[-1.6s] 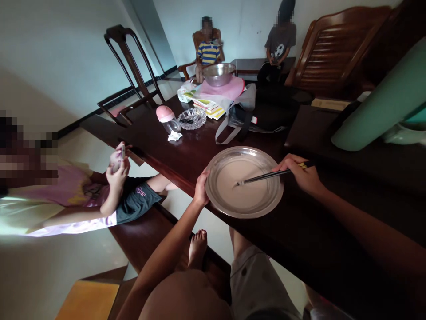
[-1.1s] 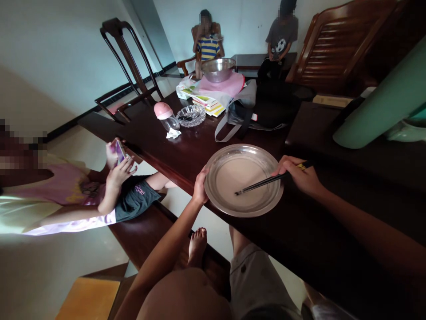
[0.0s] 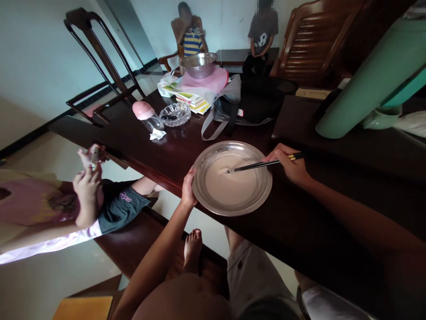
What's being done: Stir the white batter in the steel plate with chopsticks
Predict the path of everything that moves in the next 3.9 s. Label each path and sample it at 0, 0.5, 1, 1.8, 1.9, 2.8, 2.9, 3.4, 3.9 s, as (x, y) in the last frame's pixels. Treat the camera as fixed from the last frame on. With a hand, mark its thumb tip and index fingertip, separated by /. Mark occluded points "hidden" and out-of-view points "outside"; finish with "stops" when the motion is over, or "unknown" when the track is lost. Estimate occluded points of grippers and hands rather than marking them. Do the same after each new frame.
pair of black chopsticks: (264, 164) (266, 172) (263, 166) (268, 170) (261, 174) (267, 171) (261, 170) (269, 168) (260, 170)

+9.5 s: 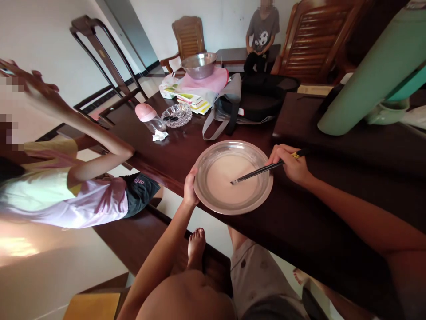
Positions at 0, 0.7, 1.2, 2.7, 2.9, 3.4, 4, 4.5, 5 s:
pair of black chopsticks: (268, 167) (265, 167) (270, 160) (262, 168) (271, 164) (264, 161) (262, 168) (271, 159) (263, 167)

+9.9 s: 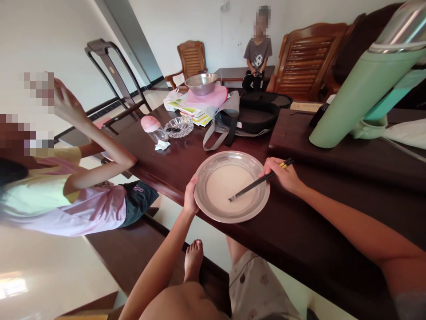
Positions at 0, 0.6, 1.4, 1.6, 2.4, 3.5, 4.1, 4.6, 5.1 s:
pair of black chopsticks: (262, 180) (266, 179) (260, 175) (263, 180) (264, 173) (266, 177) (268, 172) (259, 176) (270, 172)

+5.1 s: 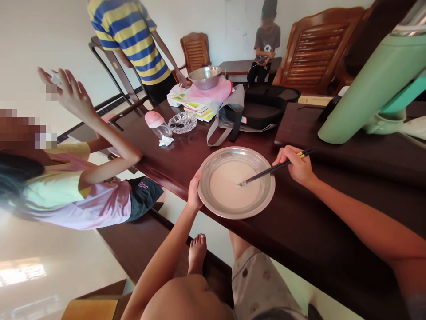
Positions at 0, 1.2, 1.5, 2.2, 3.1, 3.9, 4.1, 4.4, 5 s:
pair of black chopsticks: (274, 168) (262, 173) (266, 174) (265, 175) (274, 167) (263, 175) (275, 167) (271, 165) (264, 169)
right hand: (280, 151)/(279, 166) (272, 156)/(271, 168) (275, 154)/(273, 168) (274, 155)/(273, 168) (280, 151)/(278, 165) (273, 156)/(271, 168) (282, 150)/(279, 165) (278, 152)/(275, 165) (273, 156)/(271, 167)

